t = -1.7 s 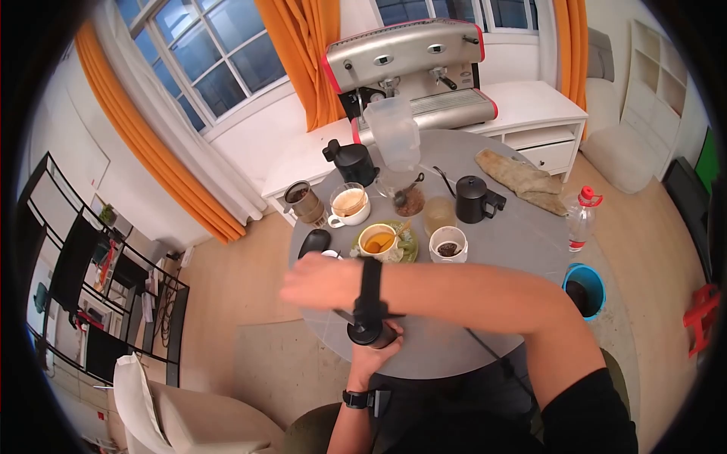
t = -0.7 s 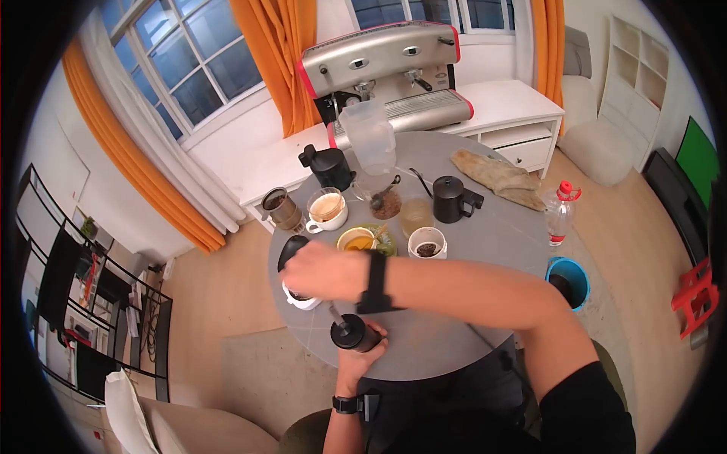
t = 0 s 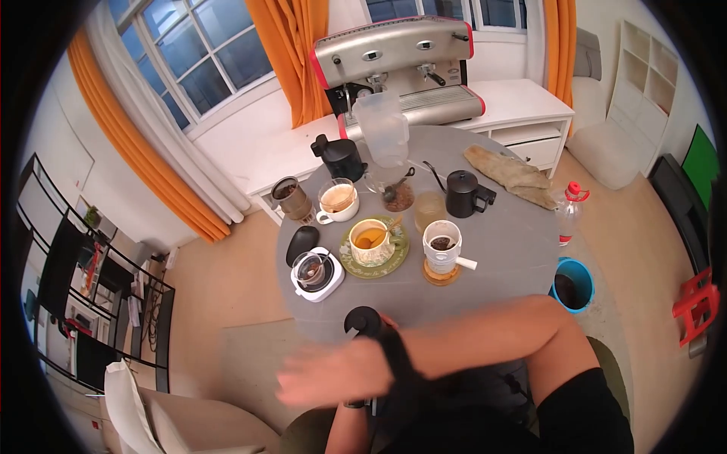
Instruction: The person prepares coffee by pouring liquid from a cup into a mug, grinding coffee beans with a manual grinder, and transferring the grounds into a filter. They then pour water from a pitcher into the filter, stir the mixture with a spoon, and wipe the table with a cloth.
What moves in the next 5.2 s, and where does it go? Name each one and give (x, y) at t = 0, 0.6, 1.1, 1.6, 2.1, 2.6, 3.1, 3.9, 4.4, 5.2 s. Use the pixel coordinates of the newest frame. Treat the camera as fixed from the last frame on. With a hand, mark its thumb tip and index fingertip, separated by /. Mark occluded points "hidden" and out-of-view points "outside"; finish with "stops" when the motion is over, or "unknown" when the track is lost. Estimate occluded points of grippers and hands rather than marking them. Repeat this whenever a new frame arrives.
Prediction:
black manual coffee grinder: (365, 322) (368, 323) (368, 324) (368, 325) (370, 326) (333, 309) (326, 308) stops
left hand: (390, 336)/(387, 319) (398, 336)/(391, 324) (396, 337)/(387, 324) (398, 335)/(389, 322) (396, 335)/(386, 323) (358, 325)/(353, 310) (357, 325)/(344, 299) (363, 318)/(319, 305) (363, 318)/(322, 309) (395, 339)/(391, 345)
right hand: (309, 387)/(305, 384) (446, 331)/(428, 316) (293, 323)/(290, 319) (441, 330)/(431, 319) (313, 400)/(315, 387) (459, 325)/(465, 313) (497, 292)/(501, 297) (490, 295)/(495, 294) (492, 294)/(496, 295) (498, 289)/(504, 297)

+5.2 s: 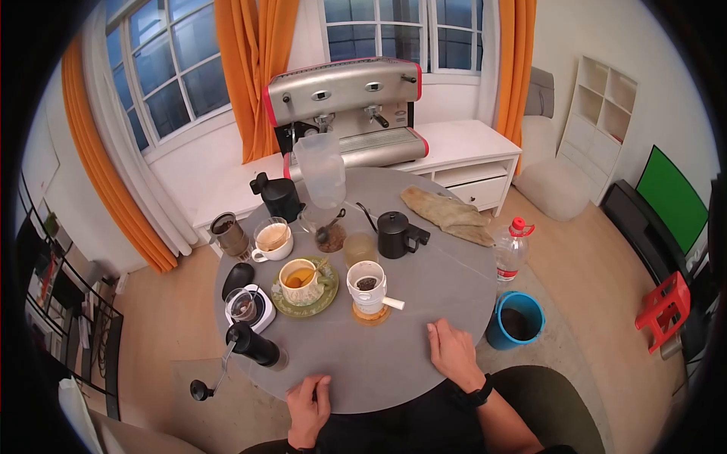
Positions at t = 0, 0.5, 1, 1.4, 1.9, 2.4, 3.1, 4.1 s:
black handheld milk frother: (419, 234) (419, 234) (419, 234) (419, 234) (419, 234) (423, 227) (483, 220) (408, 283)
left hand: (324, 377)/(321, 383) (338, 371)/(327, 390) (338, 371)/(328, 389) (338, 370)/(328, 388) (342, 369)/(332, 381) (372, 311)/(336, 262) (373, 308)/(361, 255) (375, 312)/(362, 260)
right hand: (429, 327)/(437, 335) (422, 333)/(438, 346) (423, 333)/(438, 347) (424, 334)/(438, 346) (431, 242)/(435, 228) (425, 235)/(433, 232) (490, 224)/(488, 208) (402, 299)/(412, 269)

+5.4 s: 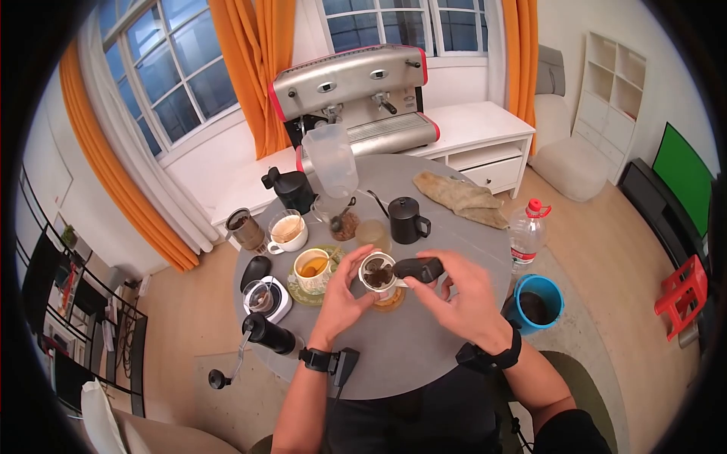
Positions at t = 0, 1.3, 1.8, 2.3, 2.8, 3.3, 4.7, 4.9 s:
black handheld milk frother: (418, 269) (415, 272) (418, 275) (423, 280) (417, 281) (420, 282) (438, 278) (431, 280)
right hand: (412, 286)/(422, 257) (410, 289)/(418, 260) (409, 292)/(420, 262) (412, 300)/(421, 267) (411, 300)/(419, 266) (411, 298)/(418, 265) (428, 299)/(438, 266) (427, 300)/(436, 268)

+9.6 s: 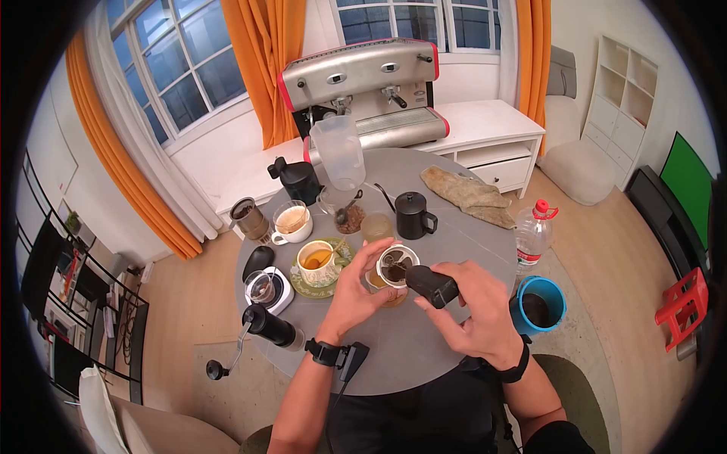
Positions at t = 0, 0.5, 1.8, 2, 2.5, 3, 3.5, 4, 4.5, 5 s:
black handheld milk frother: (432, 285) (428, 290) (434, 285) (435, 283) (433, 288) (442, 288) (446, 284) (451, 285) (459, 286) (461, 291)
white strainer with tea leaves: (398, 266) (395, 265) (395, 266) (395, 266) (397, 266) (395, 266) (396, 266) (399, 266) (391, 264) (381, 257)
left hand: (401, 294)/(391, 241) (400, 293)/(389, 240) (400, 292)/(388, 240) (402, 293)/(388, 241) (399, 297)/(389, 241) (400, 292)/(388, 240) (400, 293)/(389, 240) (403, 293)/(391, 240) (399, 289)/(383, 239) (394, 279)/(367, 232)
right hand: (426, 305)/(437, 269) (420, 309)/(435, 273) (429, 304)/(441, 270) (430, 305)/(443, 270) (426, 308)/(440, 274) (431, 305)/(446, 271) (441, 303)/(458, 271) (440, 300)/(458, 270) (453, 300)/(472, 269) (464, 309)/(480, 281)

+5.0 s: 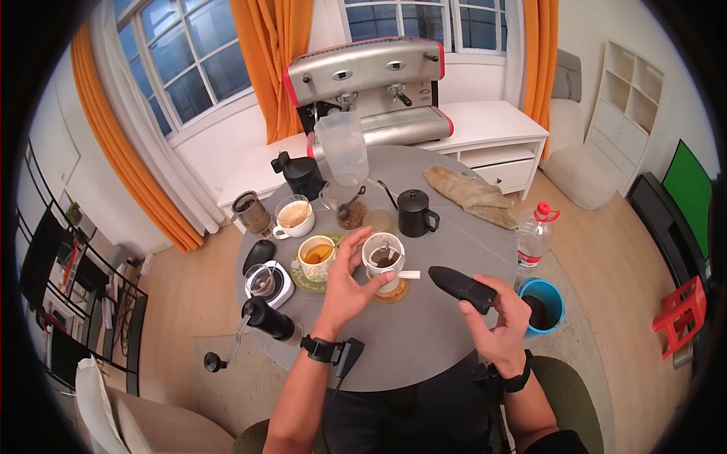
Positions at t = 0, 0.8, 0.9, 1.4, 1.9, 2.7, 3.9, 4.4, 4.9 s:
black handheld milk frother: (462, 288) (498, 293) (501, 295) (533, 255) (460, 212) (440, 220) stops
left hand: (395, 276)/(369, 228) (390, 281)/(368, 236) (390, 281)/(368, 236) (361, 301)/(335, 269) (351, 343)/(345, 344) (347, 342)/(340, 350) (346, 343)/(336, 359) stops
right hand: (464, 307)/(481, 280) (491, 307)/(503, 285) (494, 307)/(505, 286) (534, 258)/(530, 249) (460, 219)/(467, 209) (464, 226)/(474, 218) (443, 295)/(452, 300) (375, 287)/(383, 230) (374, 285)/(378, 228)

